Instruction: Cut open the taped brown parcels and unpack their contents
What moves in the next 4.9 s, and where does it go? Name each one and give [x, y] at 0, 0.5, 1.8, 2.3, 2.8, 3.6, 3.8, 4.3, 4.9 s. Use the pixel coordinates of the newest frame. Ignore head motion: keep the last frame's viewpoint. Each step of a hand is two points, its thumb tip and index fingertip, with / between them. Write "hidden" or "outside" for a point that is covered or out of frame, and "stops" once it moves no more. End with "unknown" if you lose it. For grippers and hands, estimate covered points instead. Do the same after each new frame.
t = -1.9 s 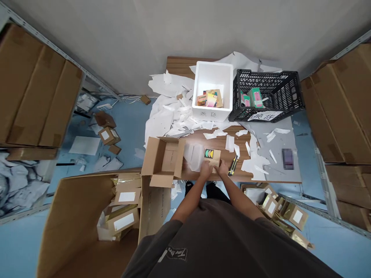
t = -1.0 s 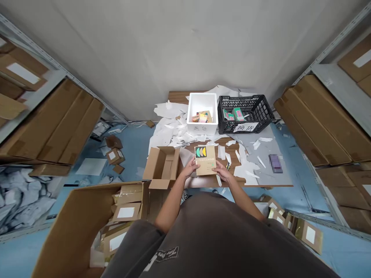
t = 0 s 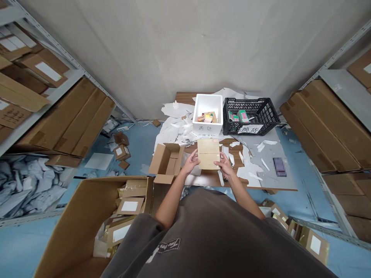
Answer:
flat tan product box with colorful logo: [209, 154] [210, 152] [209, 116] [212, 114] stops
small open cardboard box: [168, 162] [168, 162] [168, 162] [168, 162] [168, 162] [170, 162] [171, 162] [181, 161] [255, 171]
translucent white packing wrap: [190, 164] [190, 164] [190, 164] [191, 160] [197, 172] [170, 165] [161, 164] [172, 165] [262, 180]
left hand: [202, 160]/[198, 149] [209, 160]/[206, 146] [202, 111]/[198, 108] [197, 162]/[193, 154] [201, 179]/[201, 174] [166, 178]/[168, 168] [168, 184]/[168, 175] [170, 177]/[171, 177] [241, 189]/[241, 188]
right hand: [214, 163]/[218, 153] [218, 160]/[223, 150] [218, 114]/[221, 112] [208, 142]/[209, 138] [215, 182]/[213, 173] unknown

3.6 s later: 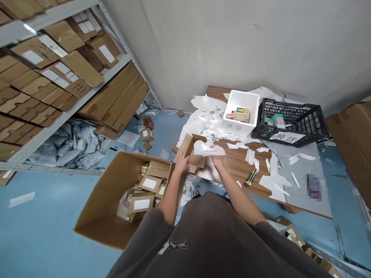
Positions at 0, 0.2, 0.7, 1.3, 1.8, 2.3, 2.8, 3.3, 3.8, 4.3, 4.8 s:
small open cardboard box: [192, 152] [193, 152] [203, 153] [287, 183] outside hidden hidden hidden hidden hidden hidden
translucent white packing wrap: [195, 155] [189, 152] [198, 156] [293, 192] outside hidden hidden hidden hidden hidden hidden
left hand: [188, 166]/[191, 157] [188, 172]/[189, 164] [191, 166]/[193, 166] [267, 197]/[266, 196] outside outside [268, 204]/[273, 192] [166, 204]/[159, 193] [150, 207]/[140, 201] [158, 173]/[152, 169] [165, 179]/[166, 174]

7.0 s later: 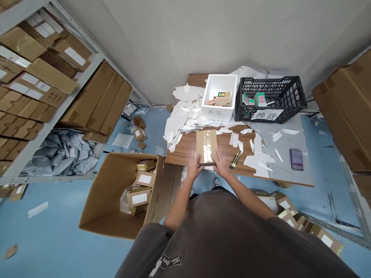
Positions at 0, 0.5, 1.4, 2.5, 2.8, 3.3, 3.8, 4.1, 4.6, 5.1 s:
taped brown parcel: [207, 147] [208, 146] [211, 147] [210, 148] [211, 144] [209, 139] [208, 142] [208, 136] [206, 137] [208, 146]
left hand: [202, 167]/[199, 154] [206, 163]/[205, 151] [202, 137]/[200, 130] [201, 154]/[200, 142] [201, 157]/[200, 145] [200, 139]/[197, 129] [197, 140]/[194, 132] [202, 144]/[199, 132] [202, 143]/[201, 124] [206, 152]/[203, 133]
right hand: [216, 166]/[211, 154] [214, 163]/[212, 152] [217, 136]/[221, 134] [214, 155]/[219, 144] [212, 158]/[216, 149] [214, 135]/[220, 129] [213, 139]/[220, 129] [212, 141]/[218, 132] [229, 161]/[231, 154] [233, 159]/[237, 156]

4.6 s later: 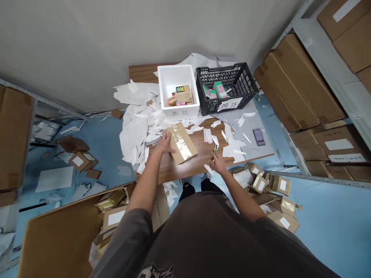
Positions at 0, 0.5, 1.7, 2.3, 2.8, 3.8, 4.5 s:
taped brown parcel: [180, 143] [188, 152] [191, 152] [190, 152] [192, 151] [185, 154] [183, 156]
yellow and black utility knife: [214, 154] [222, 150] [167, 156] [171, 166] [185, 161] [211, 151] [213, 163]
left hand: [179, 154]/[170, 132] [187, 162]/[177, 142] [190, 161]/[180, 142] [189, 161]/[180, 142] [189, 161]/[180, 141] [193, 168]/[194, 156] [192, 171]/[193, 156]
right hand: [212, 161]/[212, 153] [214, 156]/[216, 152] [188, 154]/[186, 140] [189, 158]/[189, 146] unknown

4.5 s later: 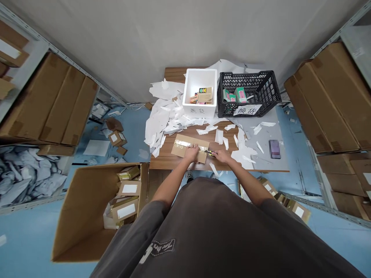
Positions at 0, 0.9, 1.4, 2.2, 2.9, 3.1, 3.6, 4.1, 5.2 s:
yellow and black utility knife: [210, 153] [211, 157] [232, 154] [207, 132] [210, 142] [208, 139] [210, 153] [212, 160] hidden
left hand: [196, 164]/[199, 151] [200, 151]/[199, 138] [200, 153]/[199, 140] [189, 157]/[186, 148] [192, 165]/[199, 153] [197, 165]/[198, 153] [198, 167]/[201, 152] [197, 167]/[201, 152] [197, 158]/[199, 141]
right hand: [212, 153]/[215, 158] [212, 159]/[212, 156] [226, 155]/[229, 155] [202, 134]/[208, 132] [203, 149]/[210, 141] [203, 147]/[209, 138] [209, 153]/[212, 157] [208, 160]/[214, 165] unknown

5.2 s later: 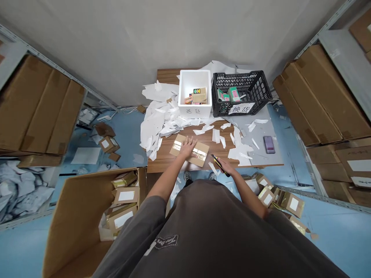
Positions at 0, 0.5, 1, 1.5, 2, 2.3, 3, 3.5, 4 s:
taped brown parcel: [190, 151] [190, 151] [191, 150] [191, 151] [197, 152] [197, 151] [192, 150] [185, 141] [185, 142]
yellow and black utility knife: hidden [207, 158] [210, 156] [211, 158] [211, 160] [211, 162] [204, 157] [199, 153] [190, 136]
left hand: [196, 157]/[197, 140] [197, 156]/[196, 142] [199, 152]/[196, 142] [200, 150]/[192, 140] [198, 160]/[187, 148] [197, 159]/[187, 150] [187, 157]/[188, 154] [178, 147]/[176, 142] [185, 152]/[181, 134]

